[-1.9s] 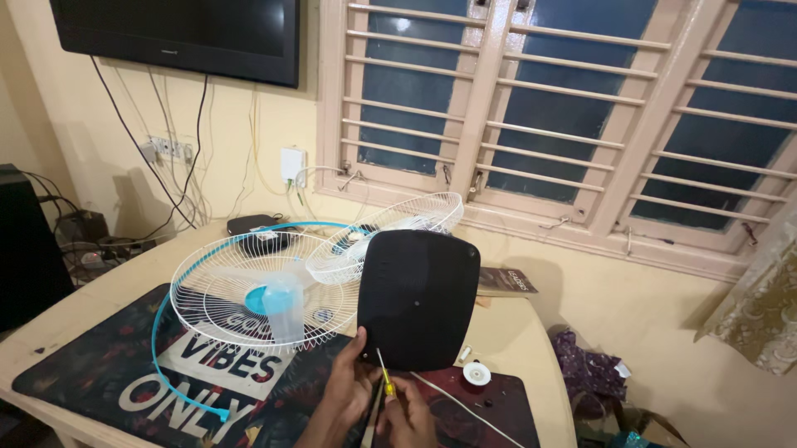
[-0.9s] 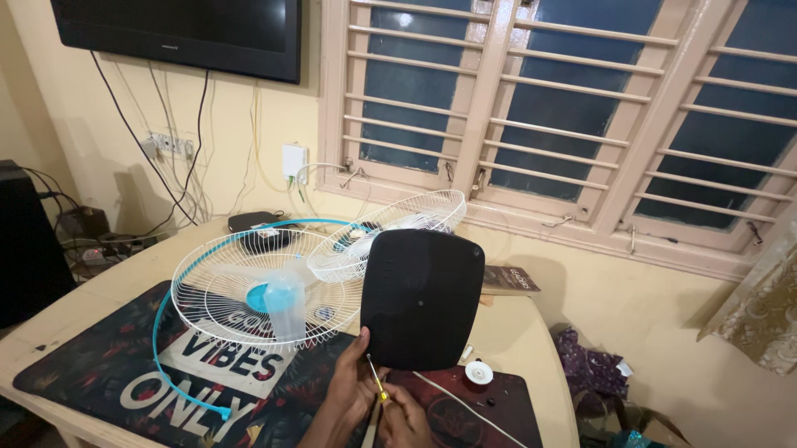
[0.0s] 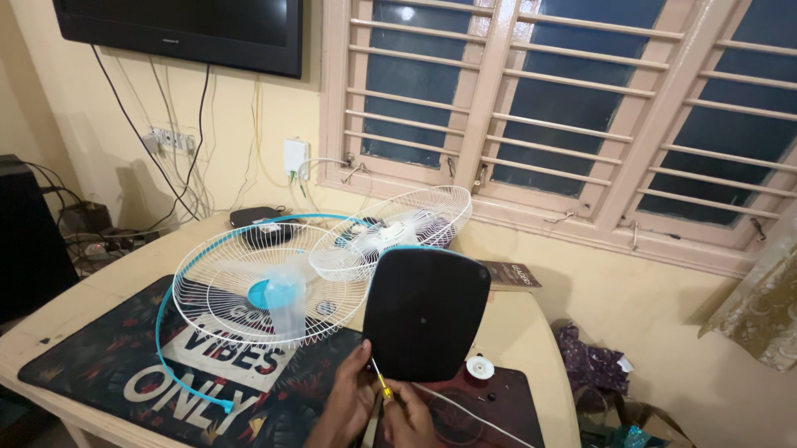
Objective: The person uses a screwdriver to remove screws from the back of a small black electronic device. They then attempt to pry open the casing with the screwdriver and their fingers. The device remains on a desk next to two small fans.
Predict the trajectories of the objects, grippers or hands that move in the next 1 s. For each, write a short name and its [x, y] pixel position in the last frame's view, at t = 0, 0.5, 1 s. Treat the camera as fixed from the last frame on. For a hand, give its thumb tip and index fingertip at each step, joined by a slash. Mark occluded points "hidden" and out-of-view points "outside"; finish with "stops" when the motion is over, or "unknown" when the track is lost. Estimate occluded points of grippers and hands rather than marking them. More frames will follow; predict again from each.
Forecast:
table fan with black and blue base: [425, 306] [419, 327] [413, 329]
yellow-handled screwdriver: [386, 388] [396, 403] [404, 412]
left hand: [364, 347]/[382, 345] [357, 367]/[367, 359] [368, 364]/[368, 361]
right hand: [388, 401]/[378, 385] [406, 417]/[397, 394] [418, 425]/[405, 403]

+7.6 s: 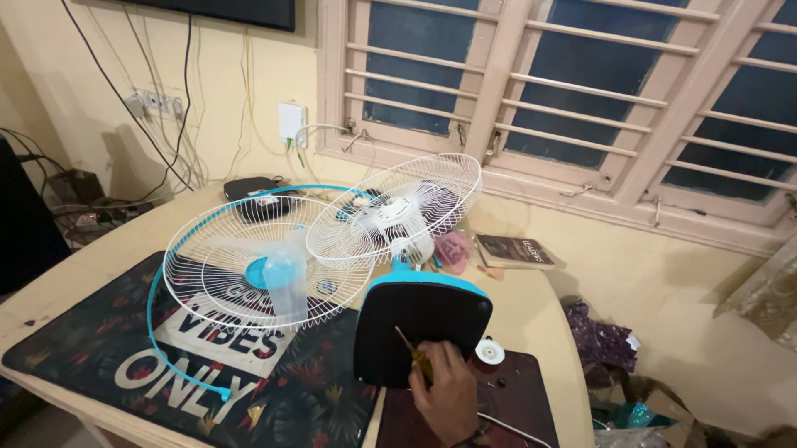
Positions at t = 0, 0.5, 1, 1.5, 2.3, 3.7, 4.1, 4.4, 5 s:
table fan with black and blue base: [420, 317] [420, 317] [425, 316] [420, 302] [430, 289] stops
yellow-handled screwdriver: [416, 356] [414, 374] [422, 367] [426, 373] [438, 365] [390, 378] [383, 384] stops
right hand: [416, 369]/[422, 350] [417, 387]/[419, 366] [426, 377]/[424, 359] [433, 386]/[431, 365] [441, 380]/[441, 363] [397, 394]/[391, 374] [377, 382]/[372, 362] [381, 381]/[375, 365] [386, 383]/[380, 367]

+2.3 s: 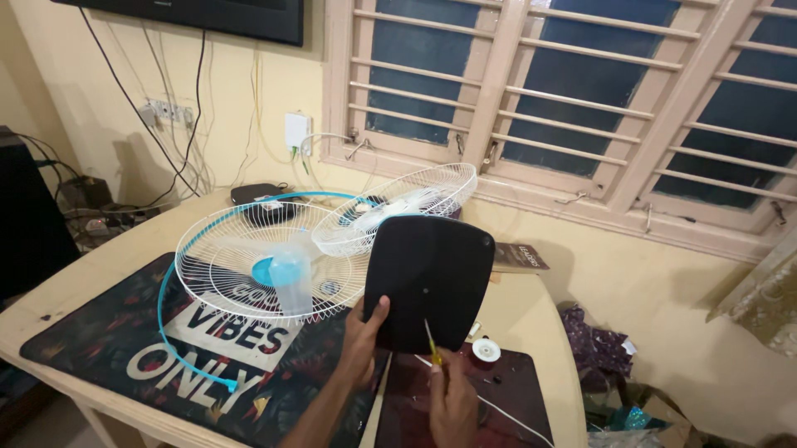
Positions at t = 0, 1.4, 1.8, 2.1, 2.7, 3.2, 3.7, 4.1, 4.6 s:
yellow-handled screwdriver: [435, 352] [390, 369] [383, 375] [384, 372] [384, 371] [386, 371] [389, 362] [388, 350] [400, 360]
right hand: [437, 366]/[437, 350] [396, 384]/[391, 366] [378, 373]/[373, 354] [381, 373]/[376, 357] [386, 375]/[381, 360] [391, 375]/[383, 365] [398, 370]/[387, 358] [399, 365]/[393, 339] [403, 368]/[402, 350]

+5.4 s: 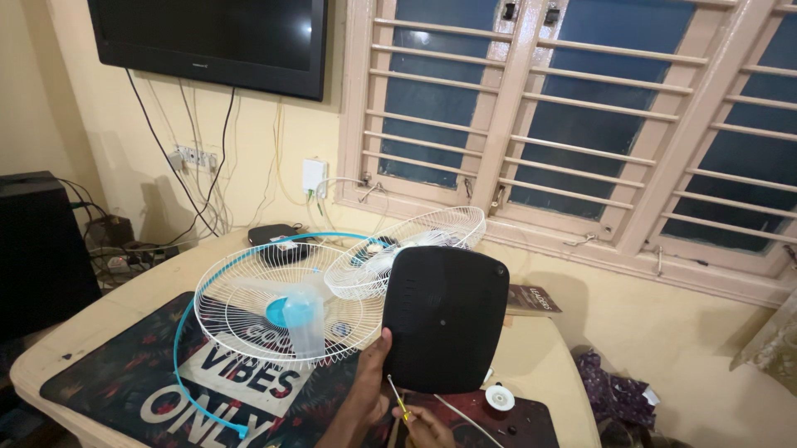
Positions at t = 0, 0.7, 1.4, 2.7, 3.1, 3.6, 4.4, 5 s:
table fan with black and blue base: [443, 315] [444, 316] [443, 315] [445, 315] [444, 312] [439, 309] [445, 289] [443, 292]
yellow-handled screwdriver: [403, 411] [403, 407] [399, 395] [406, 403] [406, 400] [409, 393] [416, 372] [412, 379]
left hand: [384, 329]/[407, 330] [386, 331]/[408, 329] [385, 331]/[409, 329] [387, 330]/[408, 328] [385, 328]/[403, 321] [382, 326]/[405, 322] [388, 302]/[410, 305] [384, 306]/[408, 308]
right hand: [407, 414]/[396, 407] [410, 415]/[402, 408] [406, 421]/[407, 385] [414, 413]/[402, 406] [414, 408]/[406, 403] [418, 400]/[411, 397] [423, 379]/[417, 369] [418, 388]/[410, 376]

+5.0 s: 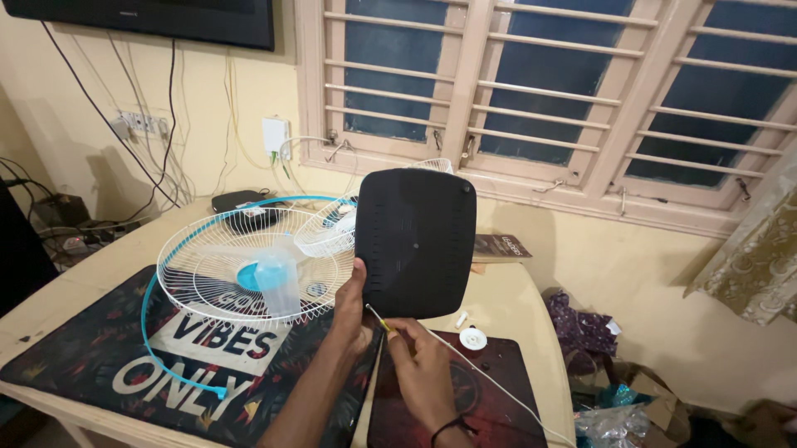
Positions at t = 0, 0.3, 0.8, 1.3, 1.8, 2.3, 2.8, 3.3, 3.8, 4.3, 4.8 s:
yellow-handled screwdriver: [387, 327] [387, 327] [384, 329] [384, 332] [388, 335] [387, 332] [382, 331] [390, 345] [386, 343] [383, 342] [382, 335]
right hand: [393, 335]/[386, 325] [393, 335]/[385, 326] [392, 337]/[386, 328] [391, 339]/[384, 328] [389, 337]/[384, 323] [395, 350]/[381, 323] [397, 353]/[385, 326] [399, 345]/[379, 344] [395, 342]/[375, 340] [390, 344]/[375, 339] [388, 339]/[378, 333]

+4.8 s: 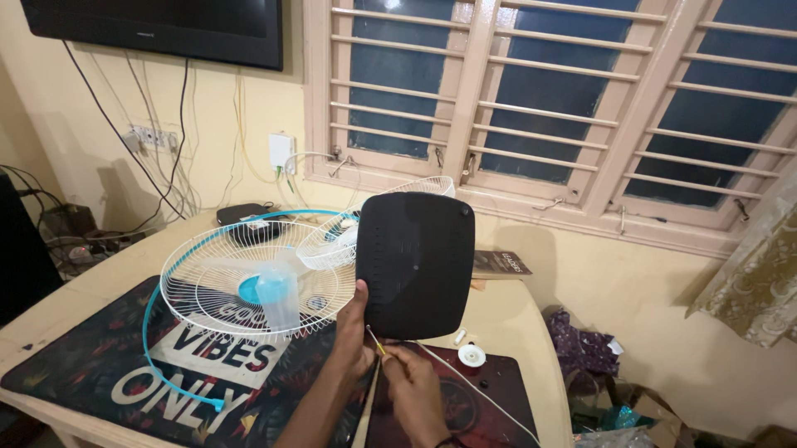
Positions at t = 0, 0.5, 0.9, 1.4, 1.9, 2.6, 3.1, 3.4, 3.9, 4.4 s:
yellow-handled screwdriver: [381, 352] [376, 349] [380, 346] [387, 356] [386, 355] [386, 353] [387, 348] [388, 346] [385, 354] [421, 376]
right hand: [386, 356]/[376, 350] [379, 370]/[380, 340] [389, 369]/[382, 336] [391, 361]/[376, 358] [394, 359]/[377, 356] [393, 359]/[377, 356] [395, 354]/[381, 353] [391, 352]/[391, 341] [382, 363]/[383, 339] [423, 385]/[426, 372]

